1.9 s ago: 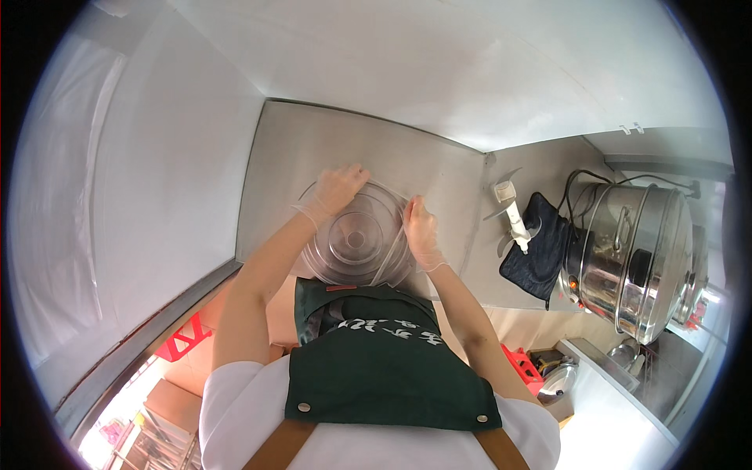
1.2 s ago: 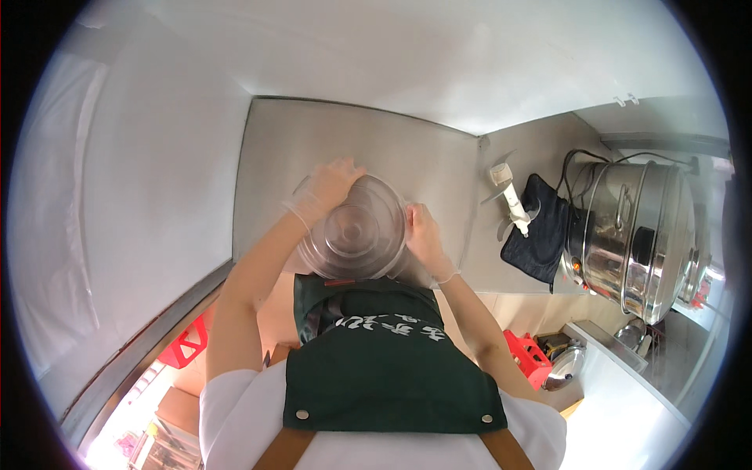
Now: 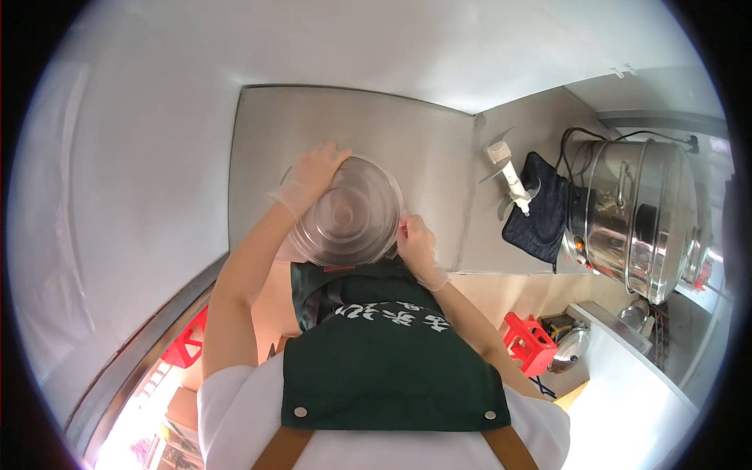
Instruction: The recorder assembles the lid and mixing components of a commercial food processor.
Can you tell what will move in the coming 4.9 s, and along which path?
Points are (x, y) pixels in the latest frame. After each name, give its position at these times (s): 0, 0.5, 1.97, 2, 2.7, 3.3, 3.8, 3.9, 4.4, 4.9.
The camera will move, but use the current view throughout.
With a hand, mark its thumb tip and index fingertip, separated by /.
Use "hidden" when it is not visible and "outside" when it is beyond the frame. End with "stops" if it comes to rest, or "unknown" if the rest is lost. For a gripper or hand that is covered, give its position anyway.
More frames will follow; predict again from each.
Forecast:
left hand: (334, 165)/(347, 155) (335, 165)/(348, 153) (333, 163)/(347, 152) (333, 163)/(347, 152) (348, 268)/(348, 261) (324, 250)/(315, 234) (306, 196)/(295, 171) (315, 183)/(310, 159) (334, 180)/(329, 156) (296, 231)/(281, 217)
right hand: (403, 227)/(404, 222) (402, 230)/(406, 223) (400, 248)/(395, 242) (400, 246)/(394, 239) (378, 262)/(373, 252) (389, 236)/(386, 220) (382, 181)/(380, 155) (371, 172)/(364, 149) (364, 173)/(352, 152) (399, 221)/(403, 202)

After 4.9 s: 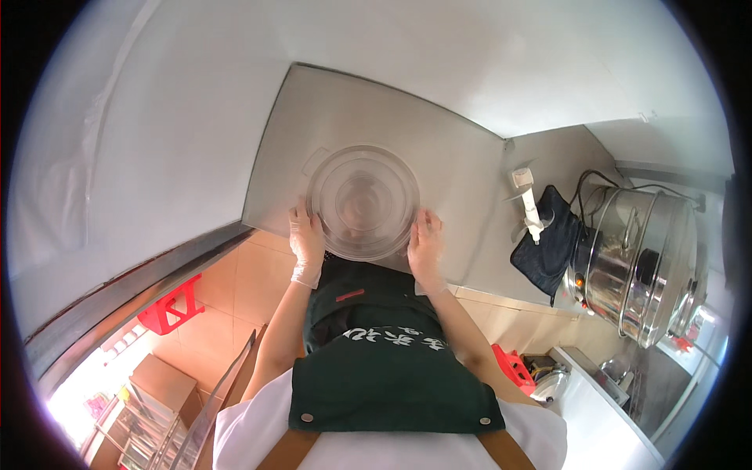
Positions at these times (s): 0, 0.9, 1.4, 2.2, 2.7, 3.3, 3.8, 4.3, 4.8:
white shaft with lower blades: (524, 186) (520, 182) (508, 212) (471, 257) (457, 252) (453, 226) (457, 234) (482, 253) (503, 247)
white sleeve with upper blades: (533, 223) (532, 223) (542, 214) (519, 253) (515, 252) (537, 239) (518, 252) (546, 262) (571, 253)
left hand: (314, 216)/(302, 198) (290, 234)/(278, 217) (427, 220)/(428, 197) (468, 265)/(460, 238) (458, 253)/(456, 224) (443, 229)/(442, 210) (455, 241)/(455, 215) (479, 267)/(486, 230) (479, 260)/(486, 224)
right hand: (418, 226)/(426, 208) (528, 235)/(537, 229) (548, 215)/(549, 205) (509, 254)/(507, 213) (483, 248)/(497, 212) (534, 223)/(542, 202) (515, 239)/(523, 210) (536, 246)/(548, 230) (565, 234)/(571, 219)

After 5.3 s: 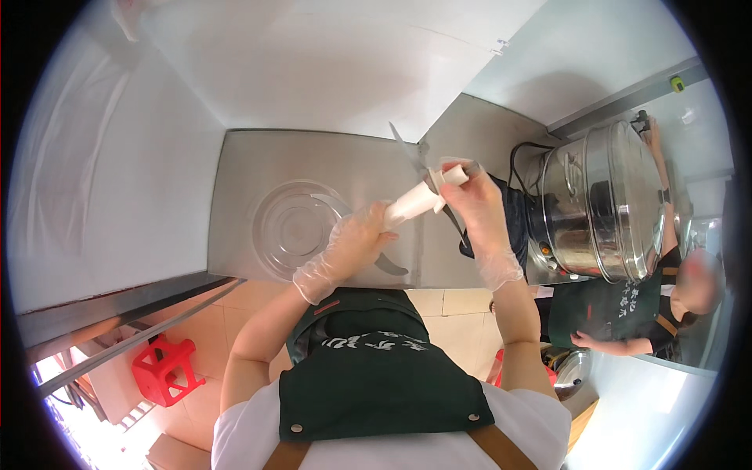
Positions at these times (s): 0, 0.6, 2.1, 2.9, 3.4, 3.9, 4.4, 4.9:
white shaft with lower blades: (390, 216) (377, 226) (364, 206) (351, 245) (356, 241) (378, 229) (378, 193) (359, 165)
white sleeve with upper blades: (437, 188) (422, 198) (395, 240) (406, 222) (398, 227) (408, 213) (399, 182) (368, 149)
left hand: (394, 237)/(386, 210) (378, 251)/(371, 229) (375, 238)/(372, 229) (349, 265)/(350, 241) (363, 261)/(353, 238) (328, 236)/(323, 214) (277, 248)/(279, 239) (258, 296)/(261, 289)
right hand: (443, 186)/(442, 165) (425, 194)/(425, 185) (385, 249)/(393, 224) (414, 234)/(404, 205) (399, 232)/(399, 211) (409, 201)/(408, 202) (399, 175)/(400, 174) (360, 149)/(364, 136)

